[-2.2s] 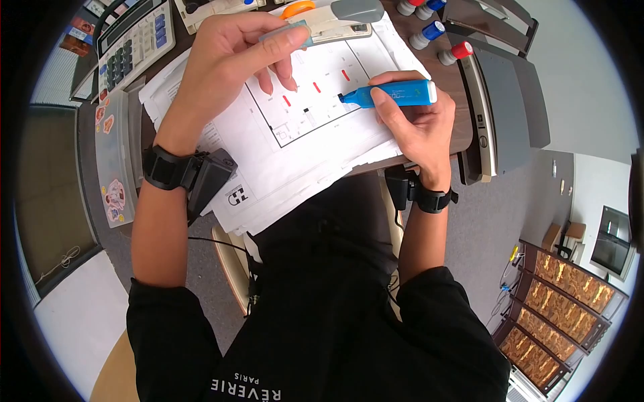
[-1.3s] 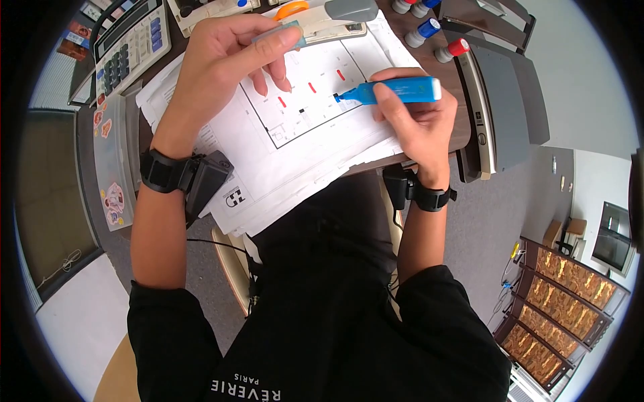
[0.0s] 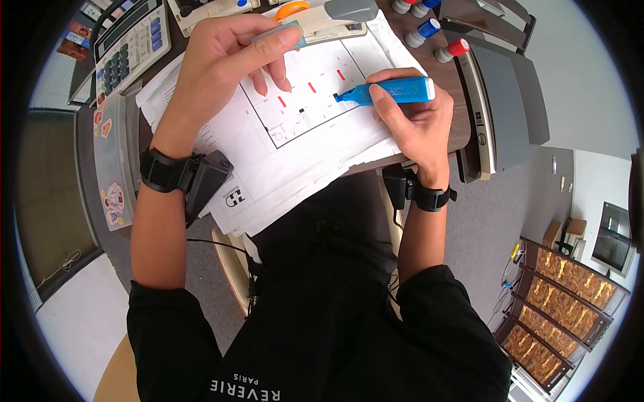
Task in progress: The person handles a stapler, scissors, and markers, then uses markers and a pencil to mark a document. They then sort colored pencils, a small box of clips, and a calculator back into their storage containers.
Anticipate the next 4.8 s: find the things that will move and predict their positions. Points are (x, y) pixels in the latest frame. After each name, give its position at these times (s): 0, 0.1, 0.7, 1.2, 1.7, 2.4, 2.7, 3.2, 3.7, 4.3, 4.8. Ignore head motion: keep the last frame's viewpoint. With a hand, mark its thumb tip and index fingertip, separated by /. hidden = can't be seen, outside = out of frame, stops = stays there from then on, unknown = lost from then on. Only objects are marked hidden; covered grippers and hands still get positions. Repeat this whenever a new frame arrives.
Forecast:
blue highlighter: (390, 90) (391, 91) (392, 91) (394, 92) (395, 93) (405, 92) (394, 90) (391, 92) (393, 92) (394, 93) (402, 92)
right hand: (372, 91)/(371, 82) (372, 92)/(371, 82) (374, 93)/(371, 84) (375, 94)/(372, 85) (377, 95)/(373, 88) (386, 91)/(381, 82) (375, 91)/(373, 81) (372, 93)/(370, 83) (374, 94)/(371, 85) (376, 96)/(372, 88) (384, 91)/(379, 82)

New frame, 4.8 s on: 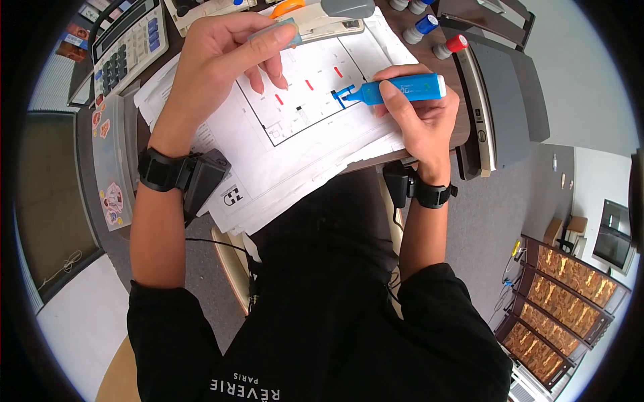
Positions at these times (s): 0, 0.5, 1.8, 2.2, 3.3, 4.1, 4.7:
right hand: (382, 88)/(377, 78) (369, 90)/(368, 79) (375, 93)/(370, 85) stops

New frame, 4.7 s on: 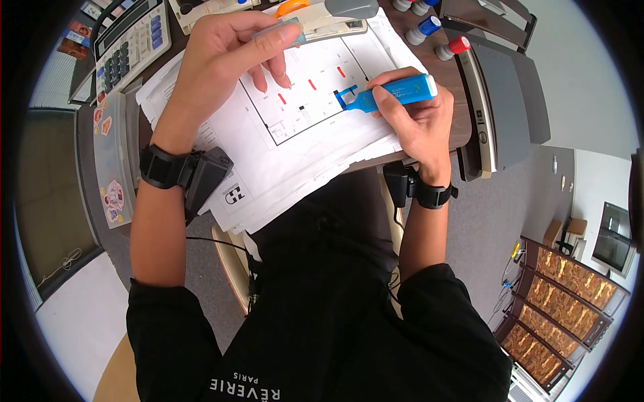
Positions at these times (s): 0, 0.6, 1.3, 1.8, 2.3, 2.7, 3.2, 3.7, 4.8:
blue highlighter: (393, 91) (418, 79) (432, 77) (428, 79) (424, 78) (420, 75) (413, 81) (410, 82) (439, 79)
left hand: (285, 33)/(297, 38) (292, 32)/(297, 42) (292, 28)/(294, 44) (289, 26)/(293, 40) (289, 22)/(295, 36) (285, 21)/(290, 33) stops
right hand: (377, 93)/(372, 86) (400, 75)/(400, 66) (412, 69)/(415, 66) (409, 71)/(409, 68) (404, 72)/(405, 71) (399, 74)/(401, 70) (395, 81)/(397, 74) (393, 82)/(395, 76) (416, 73)/(418, 66)

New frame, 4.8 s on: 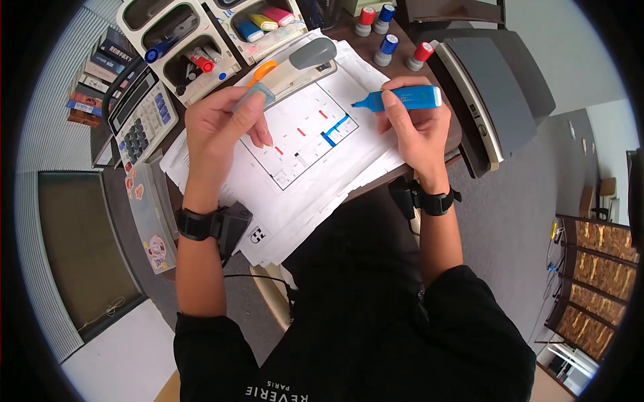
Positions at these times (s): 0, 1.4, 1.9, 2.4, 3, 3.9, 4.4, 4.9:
blue highlighter: (401, 98) (349, 124) (333, 136) (332, 136) (331, 142) (338, 137) (345, 130) (353, 124)
left hand: (252, 97)/(266, 99) (262, 100)/(270, 94) (276, 108)/(275, 98) (274, 107)/(276, 99) (273, 108)/(276, 99) (273, 106)/(274, 101) stops
right hand: (377, 101)/(379, 93) (332, 131)/(334, 115) (317, 146)/(322, 130) (317, 148)/(321, 131) (315, 152)/(318, 135) (321, 144)/(326, 129) (327, 137)/(333, 125) (335, 128)/(340, 120)

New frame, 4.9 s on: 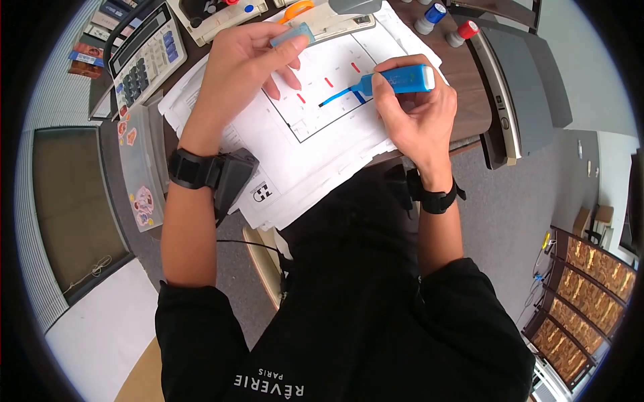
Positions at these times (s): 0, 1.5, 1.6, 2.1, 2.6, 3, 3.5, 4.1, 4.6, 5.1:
blue highlighter: (394, 80) (374, 93) (372, 94) (375, 96) (388, 87) (401, 80) (380, 91) (373, 94) (385, 90) (399, 80)
right hand: (374, 80)/(380, 74) (353, 102)/(359, 85) (351, 102)/(358, 85) (355, 102)/(359, 86) (368, 89)/(375, 79) (381, 79)/(386, 74) (362, 97)/(367, 81) (353, 102)/(360, 87) (363, 94)/(367, 83) (380, 79)/(385, 73)

